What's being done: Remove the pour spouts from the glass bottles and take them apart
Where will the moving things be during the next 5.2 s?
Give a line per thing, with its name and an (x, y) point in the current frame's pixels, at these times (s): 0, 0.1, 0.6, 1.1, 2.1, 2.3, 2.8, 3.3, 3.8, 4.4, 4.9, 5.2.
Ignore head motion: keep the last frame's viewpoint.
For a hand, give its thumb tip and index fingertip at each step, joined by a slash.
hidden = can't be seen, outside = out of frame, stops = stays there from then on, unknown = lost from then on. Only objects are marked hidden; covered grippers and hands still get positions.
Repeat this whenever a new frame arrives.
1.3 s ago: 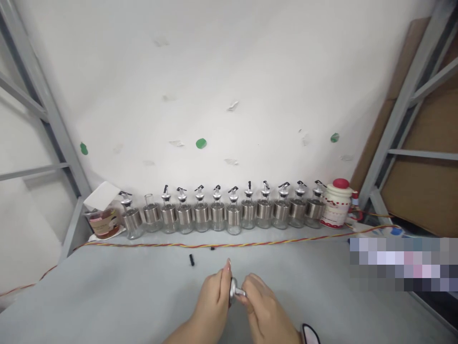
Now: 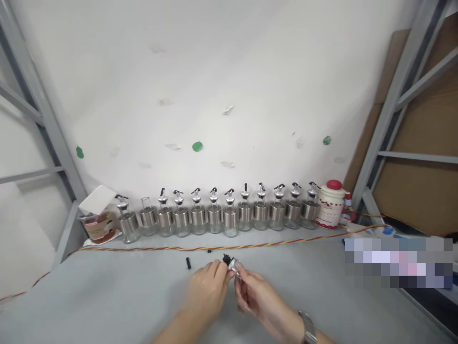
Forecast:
chrome pour spout with black stopper: (231, 264) (231, 262) (231, 268) (234, 279) (239, 289) (239, 285) (238, 284) (238, 284) (238, 283) (227, 264) (237, 269) (237, 273)
left hand: (229, 270)/(225, 280) (229, 271)/(224, 278) (228, 272)/(226, 281) (229, 281)/(228, 287) (234, 292)/(234, 302) (238, 292)/(233, 293) (229, 286)/(233, 300) (236, 286)/(231, 287) (227, 289)/(234, 295) (223, 261)/(224, 275) (231, 265)/(236, 283) (222, 261)/(225, 268)
right hand: (240, 262)/(238, 288) (240, 263)/(237, 286) (237, 272)/(237, 298) (242, 288)/(238, 279) (247, 287)/(245, 299) (244, 286)/(243, 293) (247, 283)/(243, 292) (241, 274)/(242, 283) (240, 277)/(241, 283) (241, 277)/(235, 266) (239, 273)/(238, 261) (235, 277)/(231, 273)

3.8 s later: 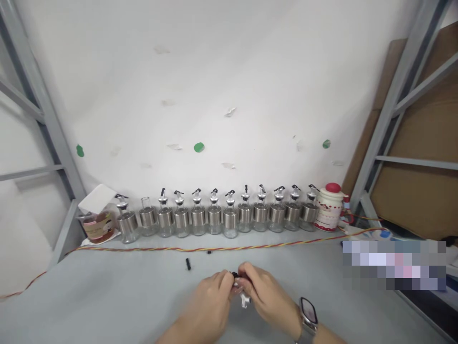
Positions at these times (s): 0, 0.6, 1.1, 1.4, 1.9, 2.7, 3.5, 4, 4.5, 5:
chrome pour spout with black stopper: (238, 285) (227, 265) (237, 270) (237, 274) (237, 276) (235, 282) (238, 271) (235, 279) stops
left hand: (227, 290)/(234, 297) (223, 262)/(223, 277) (231, 266)/(236, 284) (222, 262)/(224, 270) (206, 258)/(213, 256) (202, 261)/(209, 262) (228, 263)/(228, 262) (229, 262)/(232, 265) (229, 264)/(232, 270) (229, 264)/(234, 270)
right hand: (240, 278)/(241, 284) (241, 278)/(235, 267) (239, 274)/(238, 262) (235, 279)/(231, 274) (234, 279)/(231, 274) (233, 288)/(229, 283) (233, 273)/(234, 274) (231, 276)/(233, 280) stops

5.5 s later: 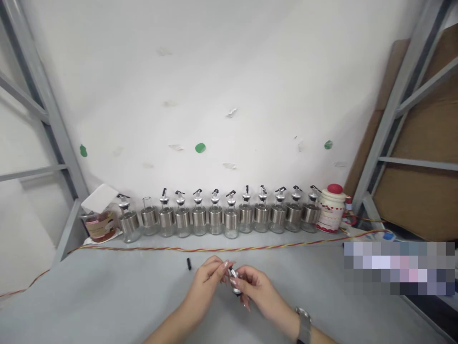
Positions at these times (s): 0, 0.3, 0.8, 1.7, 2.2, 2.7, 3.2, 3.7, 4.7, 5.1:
chrome pour spout with black stopper: (235, 282) (236, 283) (240, 276) (238, 277) (239, 283) (238, 285) (236, 287) (234, 282) (226, 281) (233, 282)
black spout lever: (189, 264) (189, 264) (199, 264) (220, 265) (230, 280) (229, 280) (229, 278) (228, 277) (224, 279) (230, 276)
small black spout cap: (230, 269) (231, 270) (236, 261) (230, 269) hidden hidden hidden hidden hidden hidden
left hand: (227, 263)/(231, 281) (229, 265)/(229, 287) (196, 251)/(189, 255) (221, 254)/(213, 272) (228, 271)/(222, 288) (227, 279)/(223, 291) (228, 277)/(224, 293) (231, 286)/(225, 290) (225, 287)/(230, 282) (231, 283)/(229, 290)
right hand: (233, 278)/(236, 282) (233, 281)/(234, 285) (237, 267)/(239, 274) (233, 281)/(234, 279) (235, 289)/(232, 284) (233, 296)/(232, 285) (237, 271)/(235, 289) (235, 276)/(234, 276) (235, 284)/(237, 285) (236, 271)/(244, 276)

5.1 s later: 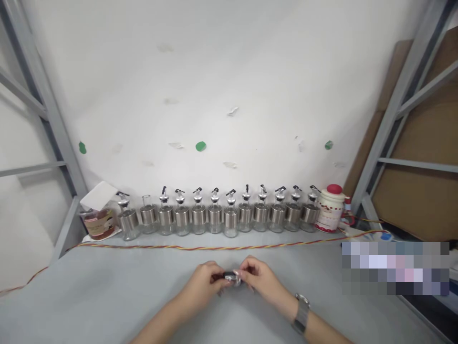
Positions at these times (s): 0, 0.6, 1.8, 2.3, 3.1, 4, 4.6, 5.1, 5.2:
chrome pour spout with black stopper: (233, 280) (231, 278) (235, 280) (235, 283) stops
black spout lever: (230, 274) (229, 275) (240, 256) (235, 277) (235, 281) stops
left hand: (231, 281)/(228, 287) (228, 280)/(230, 288) (231, 276)/(229, 286) (233, 281)/(229, 288) (238, 286)/(235, 290) (237, 281)/(232, 293) (237, 277)/(236, 292) (240, 286)/(236, 291) (240, 287)/(236, 291)
right hand: (236, 269)/(243, 274) (234, 272)/(240, 278) (241, 259)/(242, 264) (237, 271)/(247, 279) (238, 273)/(249, 282) stops

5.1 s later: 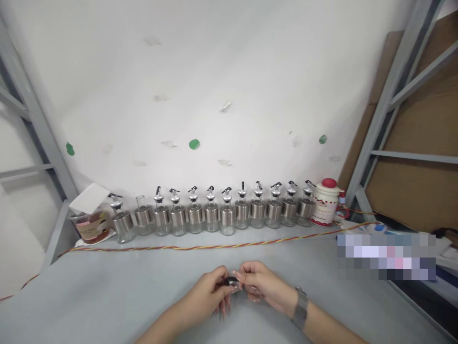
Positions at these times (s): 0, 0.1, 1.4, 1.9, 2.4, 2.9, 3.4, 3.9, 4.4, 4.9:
chrome pour spout with black stopper: (235, 284) (235, 283) (232, 276) (235, 276) (231, 273) (232, 274) (231, 280) stops
black spout lever: (231, 280) (232, 281) (232, 275) (233, 262) (232, 267) (232, 266) (231, 275) stops
left hand: (237, 284)/(233, 289) (237, 285)/(233, 290) (234, 283)/(225, 274) (235, 287)/(228, 267) (234, 282)/(228, 266) (233, 277)/(231, 271) (235, 285)/(235, 275) (236, 286)/(238, 278) (235, 281)/(238, 280) (236, 280)/(237, 283)
right hand: (234, 271)/(245, 281) (234, 272)/(244, 281) (233, 268)/(242, 277) (237, 259)/(241, 268) (236, 262)/(240, 272) (237, 261)/(243, 274) (233, 268)/(242, 280) (233, 267)/(241, 280) (232, 266)/(241, 279) (231, 264)/(240, 276)

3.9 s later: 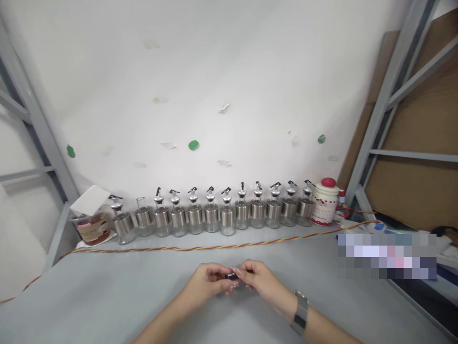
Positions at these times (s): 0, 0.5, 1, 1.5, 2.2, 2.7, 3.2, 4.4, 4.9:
chrome pour spout with black stopper: (233, 282) (232, 282) (232, 282) (233, 280) (233, 279) (232, 276) (142, 208) (145, 219) (164, 229)
black spout lever: (232, 276) (233, 275) (232, 274) (232, 274) (232, 276) (229, 266) (139, 200) (143, 211) (161, 216)
glass bottle with steel sleeve: (145, 219) (145, 219) (145, 219) (145, 219) (145, 219) (145, 219) (145, 219) (144, 226) (165, 235)
left hand: (236, 286)/(239, 278) (236, 281)/(238, 280) (236, 280)/(238, 283) (237, 284)/(238, 282) (236, 289)/(237, 285) (233, 271)/(235, 269) (138, 204)/(139, 203) (148, 211)/(146, 214) (161, 217)/(163, 223)
right hand: (233, 267)/(242, 280) (232, 266)/(242, 279) (231, 265)/(241, 276) (231, 264)/(235, 273) (233, 264)/(237, 273) (234, 261)/(237, 274) (236, 260)/(234, 270) (234, 263)/(232, 275) (233, 271)/(232, 263)

